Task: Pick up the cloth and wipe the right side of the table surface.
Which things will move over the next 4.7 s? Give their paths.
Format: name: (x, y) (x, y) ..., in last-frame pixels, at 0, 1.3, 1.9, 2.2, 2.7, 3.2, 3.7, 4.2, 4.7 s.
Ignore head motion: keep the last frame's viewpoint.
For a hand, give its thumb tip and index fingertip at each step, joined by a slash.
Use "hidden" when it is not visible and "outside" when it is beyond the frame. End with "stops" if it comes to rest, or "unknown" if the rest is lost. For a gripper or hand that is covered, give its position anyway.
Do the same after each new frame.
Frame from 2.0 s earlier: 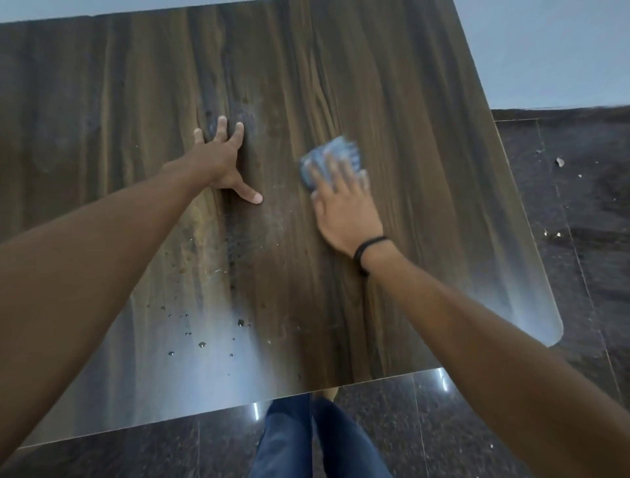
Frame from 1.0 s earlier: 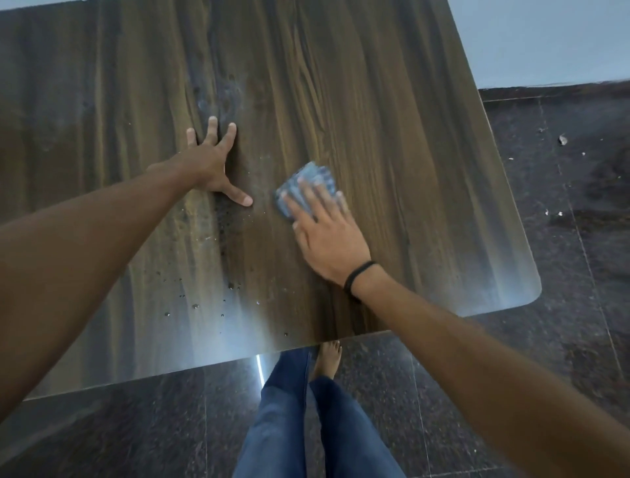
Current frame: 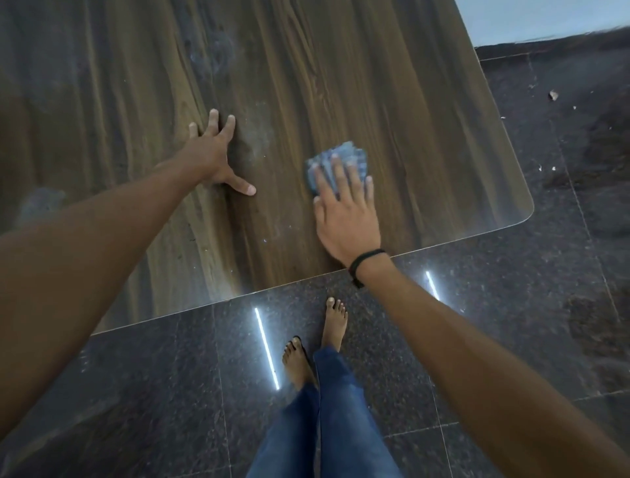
blue striped cloth: (338, 169) (328, 185) (303, 212) (314, 162) (286, 178) (277, 144) (267, 92) (260, 48) (255, 16)
left hand: (255, 198)/(231, 118) (256, 197)/(232, 118) (257, 198)/(232, 118) (252, 194)/(224, 121) (227, 187)/(206, 117) (213, 178)/(198, 103) (197, 126)/(182, 51) (187, 92)/(175, 25) (182, 82)/(159, 12)
right hand: (320, 199)/(319, 167) (314, 215)/(314, 182) (305, 230)/(338, 204) (323, 174)/(328, 166) (273, 202)/(268, 170) (265, 167)/(263, 134) (253, 112)/(255, 79) (245, 64)/(250, 33) (240, 31)/(243, 1)

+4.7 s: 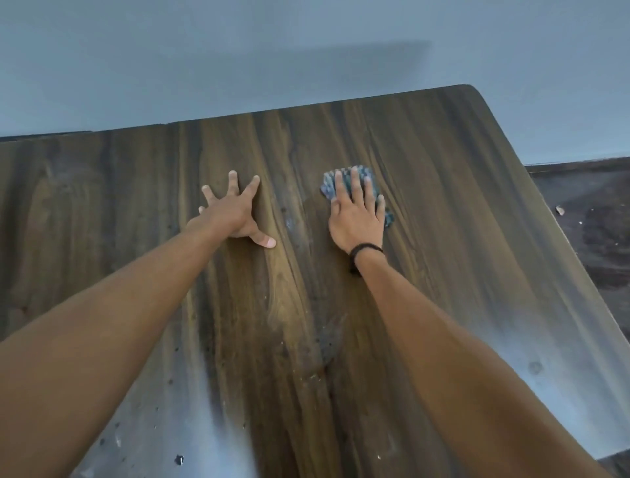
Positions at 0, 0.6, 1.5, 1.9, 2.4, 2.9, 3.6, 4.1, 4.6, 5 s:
blue striped cloth: (351, 190) (333, 160) (299, 121) (299, 115) (324, 157) (346, 243) (369, 321) (405, 409) (402, 408) (358, 387)
left hand: (272, 247)/(254, 177) (270, 211)/(248, 145) (272, 212)/(261, 147) (271, 211)/(260, 147) (273, 211)/(262, 147) (266, 258)/(247, 189) (269, 288)/(245, 217) (269, 320)/(243, 241) (272, 325)/(243, 248) (274, 333)/(245, 249)
right hand: (336, 202)/(340, 175) (318, 172)/(320, 146) (291, 132)/(287, 108) (289, 124)/(287, 101) (313, 172)/(311, 147) (331, 266)/(330, 235) (358, 344)/(356, 308) (390, 437)/(387, 395) (388, 430)/(386, 389) (347, 414)/(336, 377)

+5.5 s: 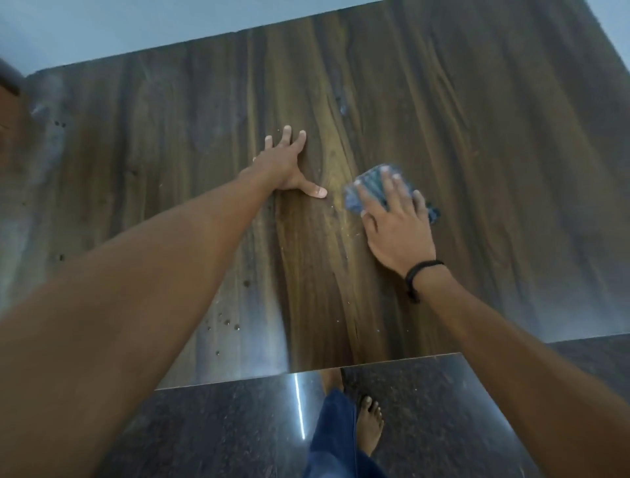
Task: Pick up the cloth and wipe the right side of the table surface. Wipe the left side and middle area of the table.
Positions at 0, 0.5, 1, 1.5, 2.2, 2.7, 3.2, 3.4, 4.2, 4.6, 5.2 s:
blue striped cloth: (382, 194) (399, 172) (373, 139) (351, 86) (326, 40) (315, 26) (317, 27) (329, 19) (322, 20) stops
left hand: (327, 199)/(302, 133) (327, 198)/(303, 134) (305, 174)/(292, 111) (303, 130)/(292, 71) (309, 134)/(299, 71) (305, 104)/(287, 50) (305, 103)/(287, 47) (304, 102)/(286, 45) (303, 100)/(283, 42) stops
right hand: (369, 212)/(365, 182) (382, 187)/(383, 159) (363, 154)/(361, 125) (341, 98)/(340, 72) (318, 48)/(316, 26) (309, 36)/(304, 14) (307, 38)/(304, 16) (319, 26)/(318, 8) (310, 29)/(309, 10) (308, 37)/(304, 17) (312, 34)/(306, 15)

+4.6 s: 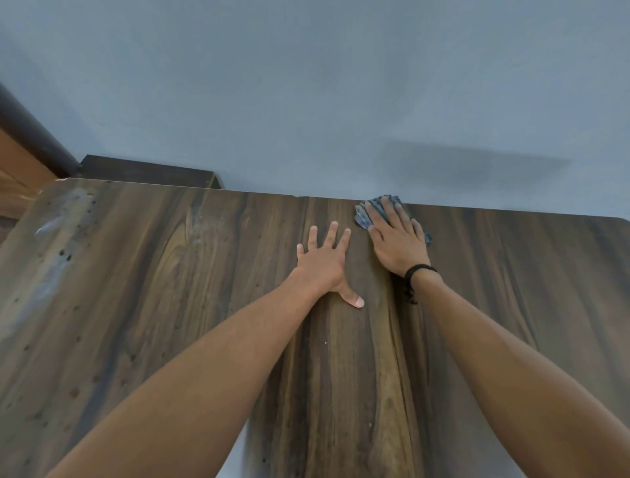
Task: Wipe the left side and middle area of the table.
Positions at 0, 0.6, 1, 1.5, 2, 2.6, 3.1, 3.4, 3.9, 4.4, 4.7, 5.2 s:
blue striped cloth: (386, 216) (389, 215) (384, 208) (393, 219) (384, 243) (387, 279) (410, 350) (390, 377) (423, 385) (406, 422) (410, 448) outside
left hand: (358, 306)/(346, 227) (358, 304)/(346, 226) (358, 304)/(345, 226) (358, 304)/(343, 226) (355, 307)/(339, 232) (327, 340)/(317, 255) (327, 343)/(314, 257) (331, 357)/(321, 278) (319, 385)/(313, 292) (321, 374)/(310, 305) (325, 403)/(308, 310) (324, 398)/(308, 310)
right hand: (374, 225)/(372, 201) (379, 224)/(375, 201) (369, 214)/(368, 192) (383, 228)/(382, 203) (376, 256)/(373, 229) (372, 291)/(372, 261) (388, 364)/(393, 327) (373, 395)/(377, 353) (402, 399)/(404, 358) (393, 440)/(387, 394) (396, 465)/(392, 417) outside/(382, 456)

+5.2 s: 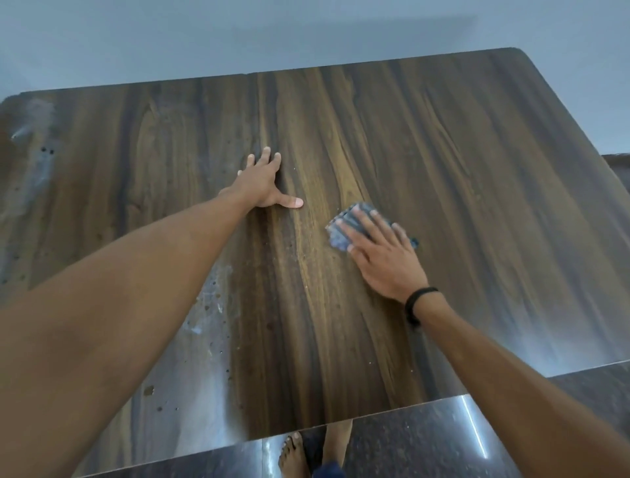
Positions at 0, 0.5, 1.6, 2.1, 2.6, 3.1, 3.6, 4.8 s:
blue striped cloth: (360, 229) (365, 234) (378, 288) (398, 321) (403, 282) (343, 305) (374, 345) (324, 227)
left hand: (301, 207)/(275, 153) (301, 206)/(273, 157) (302, 204)/(274, 169) (297, 235)/(273, 170) (301, 235)/(274, 171) (299, 236)/(274, 171) (298, 236)/(275, 171) (279, 217)/(259, 155)
right hand: (356, 243)/(346, 215) (357, 250)/(350, 220) (370, 309)/(360, 276) (387, 340)/(383, 304) (389, 300)/(387, 266) (343, 326)/(328, 293) (371, 373)/(358, 336) (317, 249)/(304, 221)

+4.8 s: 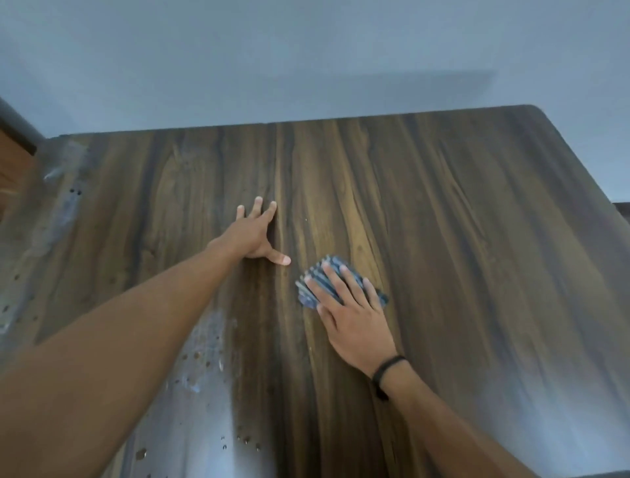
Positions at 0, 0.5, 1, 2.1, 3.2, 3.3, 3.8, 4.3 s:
blue striped cloth: (332, 284) (344, 201) (313, 192) (298, 135) (281, 129) (286, 127) (294, 156) (282, 198)
left hand: (288, 266)/(273, 203) (277, 238)/(268, 195) (263, 221)/(252, 165) (265, 218)/(250, 155) (265, 218)/(249, 154) (264, 218)/(249, 155) (259, 221)/(248, 164) (237, 252)/(234, 186)
right hand: (323, 306)/(312, 276) (331, 214)/(326, 190) (308, 207)/(299, 184) (292, 142)/(287, 125) (274, 136)/(268, 120) (275, 135)/(270, 118) (284, 166)/(279, 147) (272, 214)/(266, 192)

